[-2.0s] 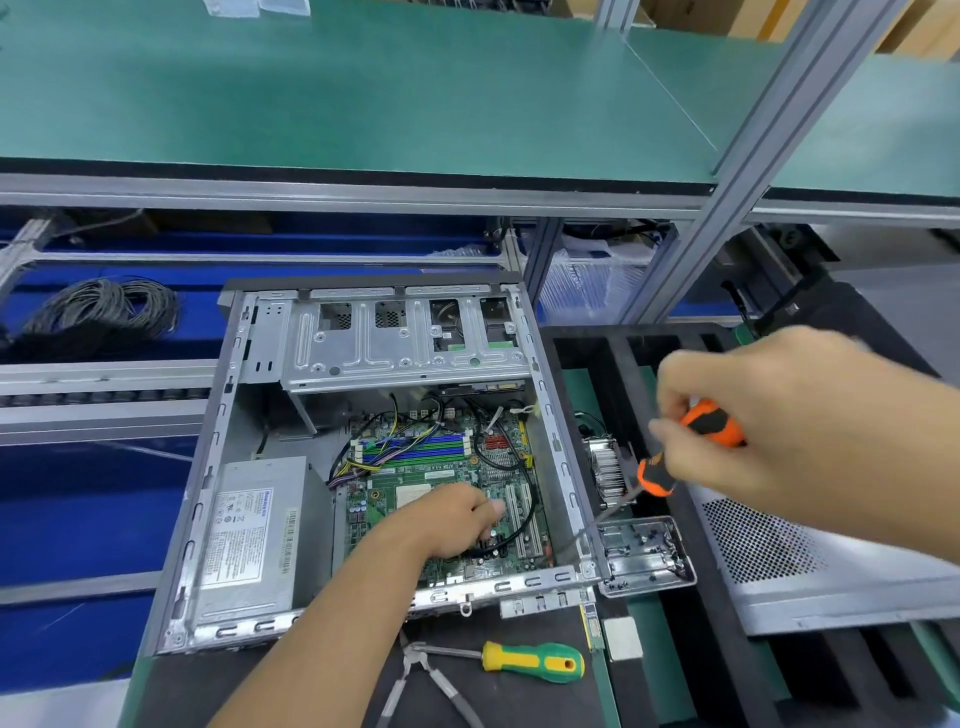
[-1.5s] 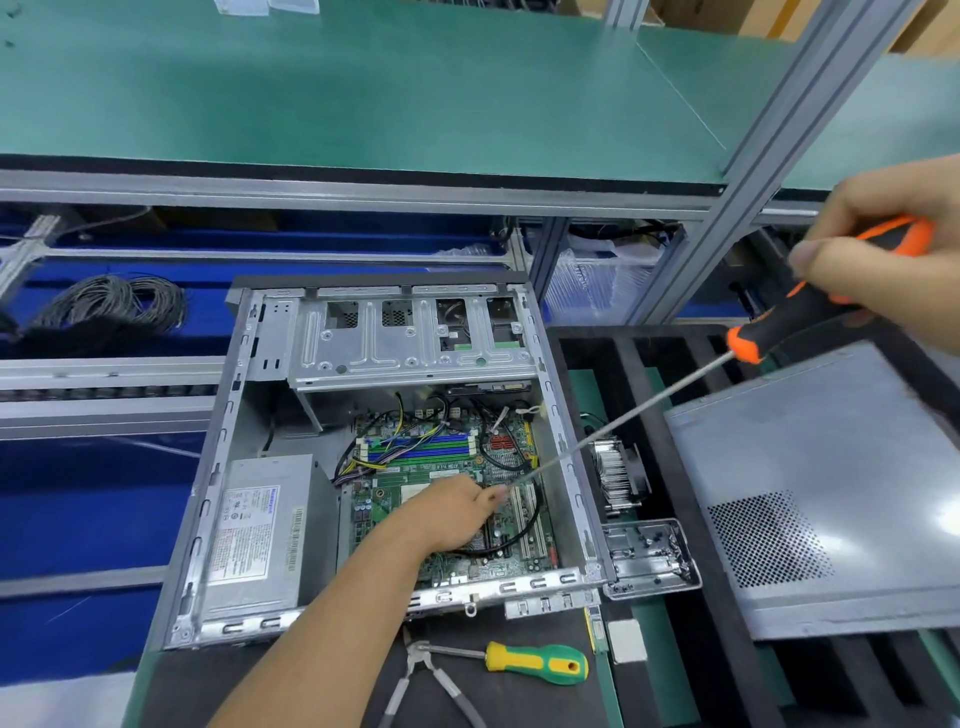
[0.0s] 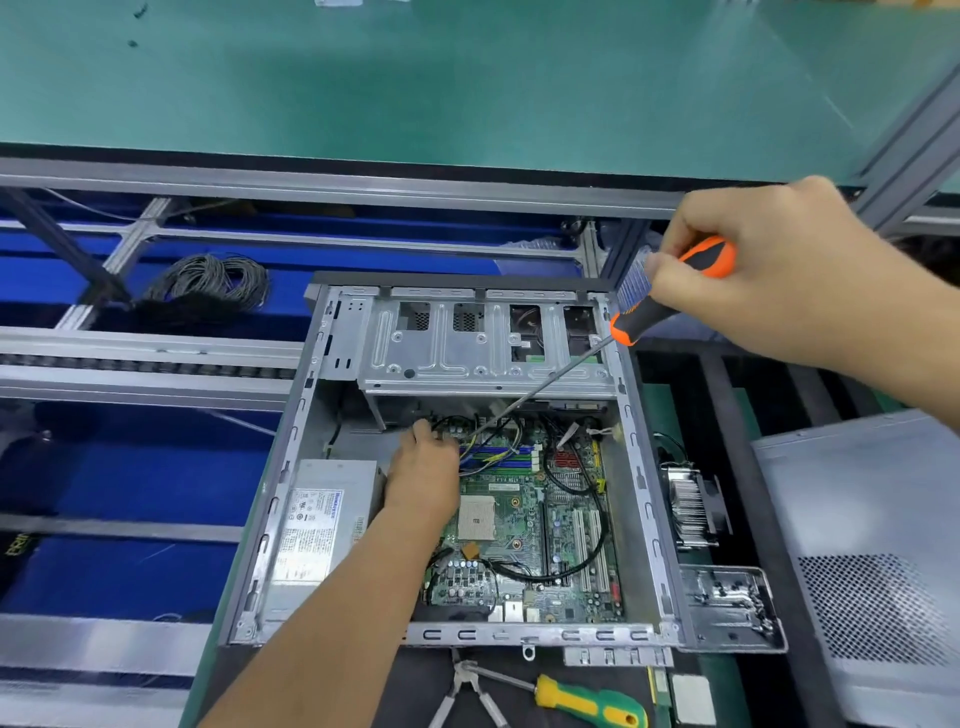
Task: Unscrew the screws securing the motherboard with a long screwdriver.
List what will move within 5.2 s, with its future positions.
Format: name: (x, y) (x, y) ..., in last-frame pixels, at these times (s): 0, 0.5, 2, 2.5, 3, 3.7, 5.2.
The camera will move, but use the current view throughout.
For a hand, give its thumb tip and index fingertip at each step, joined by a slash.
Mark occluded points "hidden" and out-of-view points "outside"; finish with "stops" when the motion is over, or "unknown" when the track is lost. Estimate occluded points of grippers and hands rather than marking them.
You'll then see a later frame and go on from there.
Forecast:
long screwdriver with orange and black handle: (622, 330) (576, 338) (412, 355) (396, 360) stops
yellow and black power cable bundle: (482, 456) (493, 537) (466, 541) stops
left hand: (433, 475)/(439, 449) (431, 505)/(446, 498) (424, 469)/(418, 446) (413, 425)/(390, 388) (412, 413)/(407, 420) (404, 413)/(417, 398) (418, 408)/(405, 417)
right hand: (646, 260)/(675, 281) (595, 273)/(617, 289) (375, 323)/(384, 281) unknown

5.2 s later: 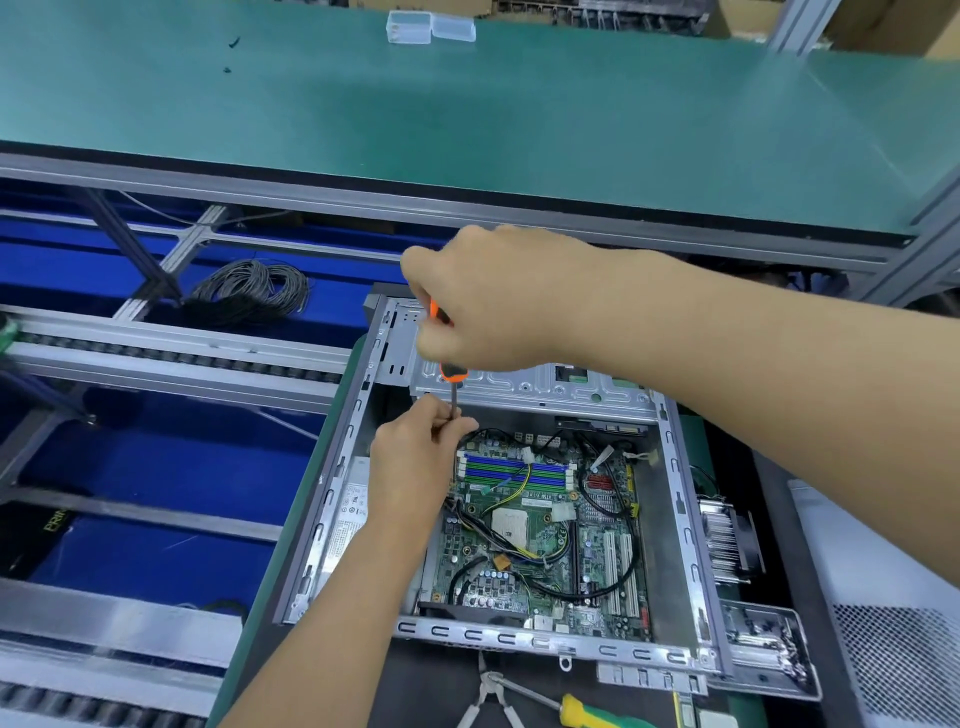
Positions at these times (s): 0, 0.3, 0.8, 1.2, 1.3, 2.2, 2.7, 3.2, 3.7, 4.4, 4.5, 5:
long screwdriver with orange and black handle: (453, 374) (453, 366) (449, 370) (449, 363) (449, 366) (448, 369) (462, 368) (459, 366) (444, 369) (592, 315) (648, 314) (793, 344)
left hand: (467, 418)/(454, 425) (453, 420)/(452, 419) (463, 418)/(452, 426) (456, 417)/(449, 420) (454, 420)/(455, 425) (458, 413)/(464, 408) (460, 415)/(463, 415) (457, 415)/(461, 416) (452, 416)/(459, 411) (513, 447)/(519, 445) (528, 458)/(531, 466) (547, 488)/(549, 496)
right hand: (419, 308)/(439, 288) (417, 315)/(433, 289) (419, 317)/(434, 286) (397, 320)/(441, 282) (414, 306)/(439, 286) (429, 328)/(431, 300) (415, 314)/(445, 298) (432, 321)/(436, 292) (415, 341)/(418, 293) (604, 252)/(621, 238) (671, 246)/(689, 244) (845, 283)/(858, 280)

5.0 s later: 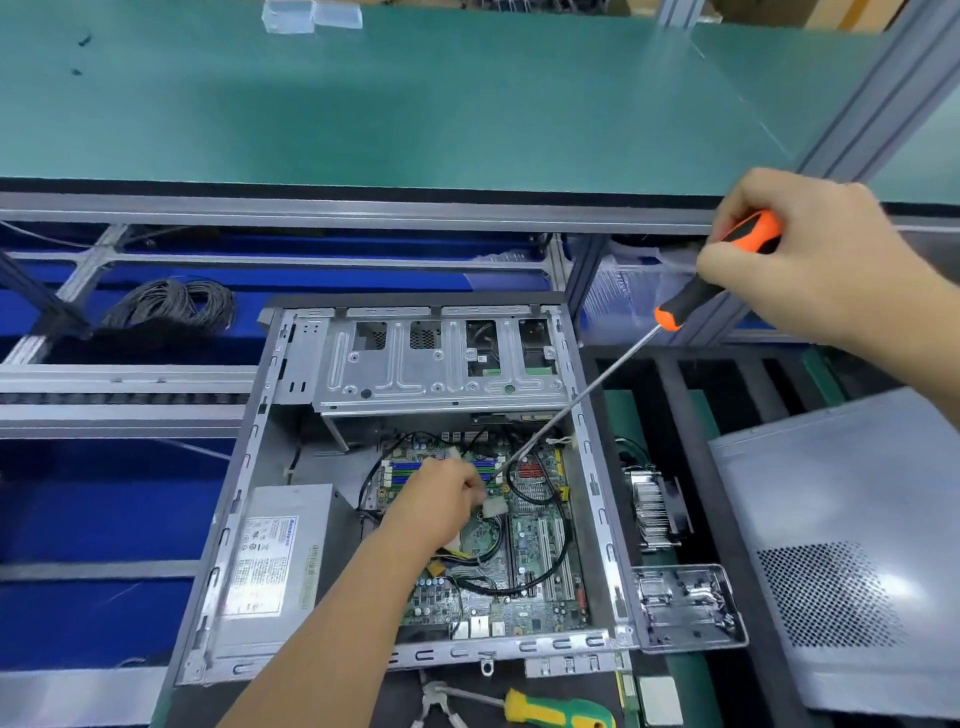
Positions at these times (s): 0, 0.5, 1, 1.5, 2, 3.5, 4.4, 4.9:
long screwdriver with orange and black handle: (667, 318) (646, 320) (671, 290) (613, 339) (579, 363) (532, 375) stops
left hand: (475, 486)/(478, 493) (494, 481)/(510, 466) (483, 463)/(488, 456) (468, 471)/(471, 454) (508, 473)/(510, 476) (522, 427)/(529, 400) (526, 427)/(523, 428) (528, 419)/(524, 424)
right hand: (704, 254)/(716, 250) (676, 263)/(688, 243) (709, 218)/(715, 201) (623, 296)/(642, 267) (590, 319)/(603, 295) (513, 329)/(526, 301) (509, 324)/(536, 300) (496, 333)/(542, 286)

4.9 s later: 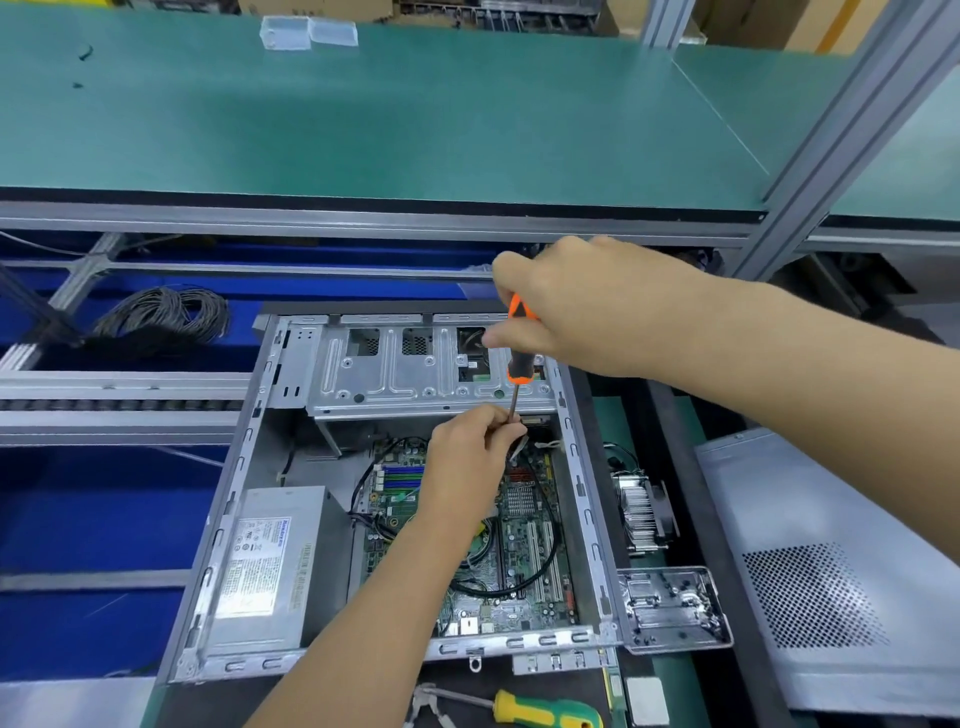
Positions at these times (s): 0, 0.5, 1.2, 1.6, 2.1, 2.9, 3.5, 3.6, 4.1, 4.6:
right hand: (481, 338)/(524, 293) (505, 358)/(512, 311) (487, 359)/(518, 314) (505, 356)/(508, 309) (485, 344)/(531, 297) (491, 334)/(540, 290) (495, 330)/(546, 285) (511, 346)/(533, 309) (507, 350)/(514, 306) (483, 346)/(527, 301)

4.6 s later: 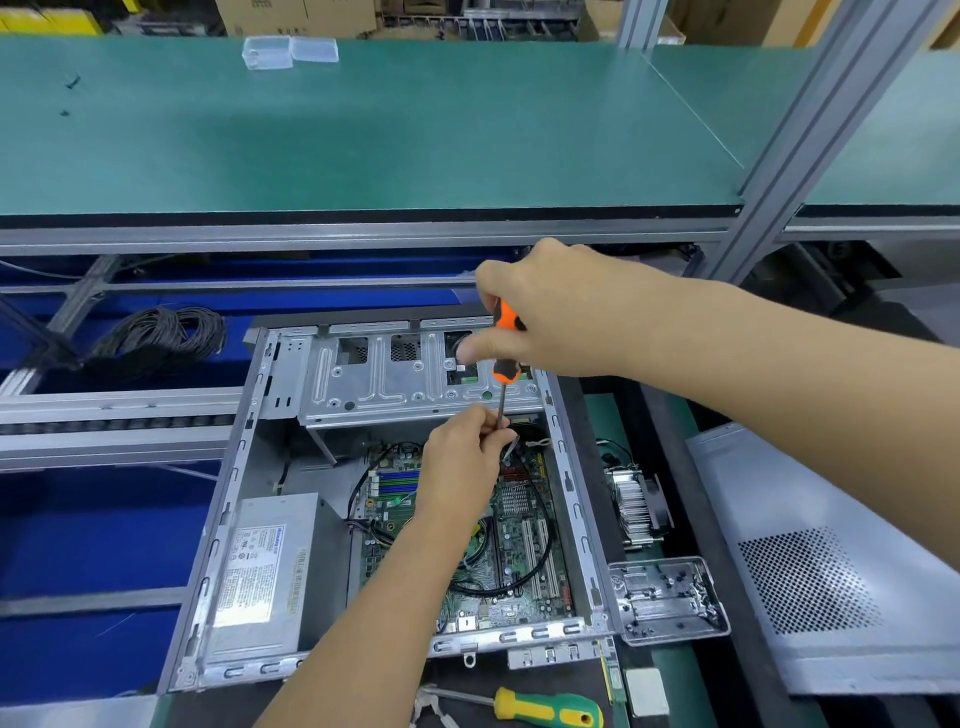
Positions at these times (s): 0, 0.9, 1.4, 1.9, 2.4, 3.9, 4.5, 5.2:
long screwdriver with orange and black handle: (506, 374) (503, 375) (507, 377) (504, 377) (524, 366) (545, 384) stops
left hand: (507, 428)/(502, 432) (496, 434)/(503, 429) (510, 434)/(496, 436) (504, 443)/(496, 444) (513, 440)/(517, 436) (538, 447)/(544, 448) (533, 449)/(545, 449) (545, 446)/(544, 439)
right hand: (460, 349)/(503, 304) (468, 353)/(484, 324) (461, 328)/(496, 304) (464, 347)/(501, 305) (507, 310)/(524, 284) (515, 329)/(545, 296) (501, 338)/(557, 294) (525, 339)/(542, 315)

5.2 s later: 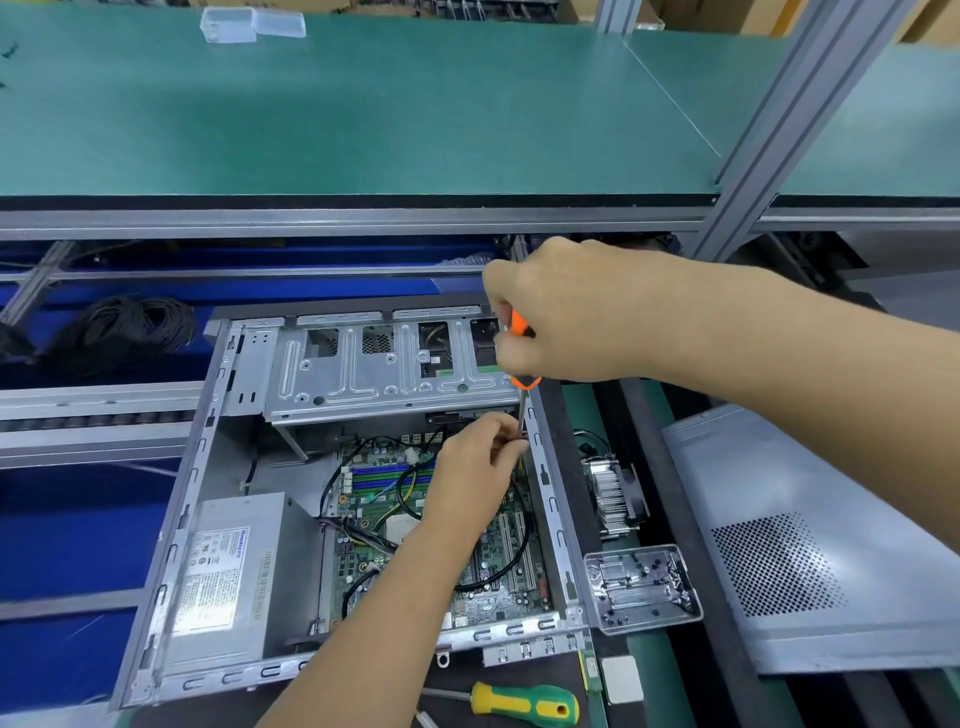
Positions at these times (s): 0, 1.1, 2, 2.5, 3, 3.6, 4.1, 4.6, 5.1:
left hand: (521, 439)/(521, 432) (519, 413)/(527, 411) (525, 405)/(527, 403) (527, 401)/(530, 396) (524, 406)/(530, 405) (531, 414)/(529, 415) (533, 404)/(529, 411) (530, 403)/(528, 401) (519, 401)/(524, 397)
right hand: (498, 331)/(515, 305) (476, 351)/(515, 300) (499, 310)/(537, 274) (517, 323)/(519, 289) (495, 344)/(512, 293) (512, 335)/(505, 299) (483, 338)/(518, 287) (488, 326)/(515, 293) (479, 349)/(516, 287)

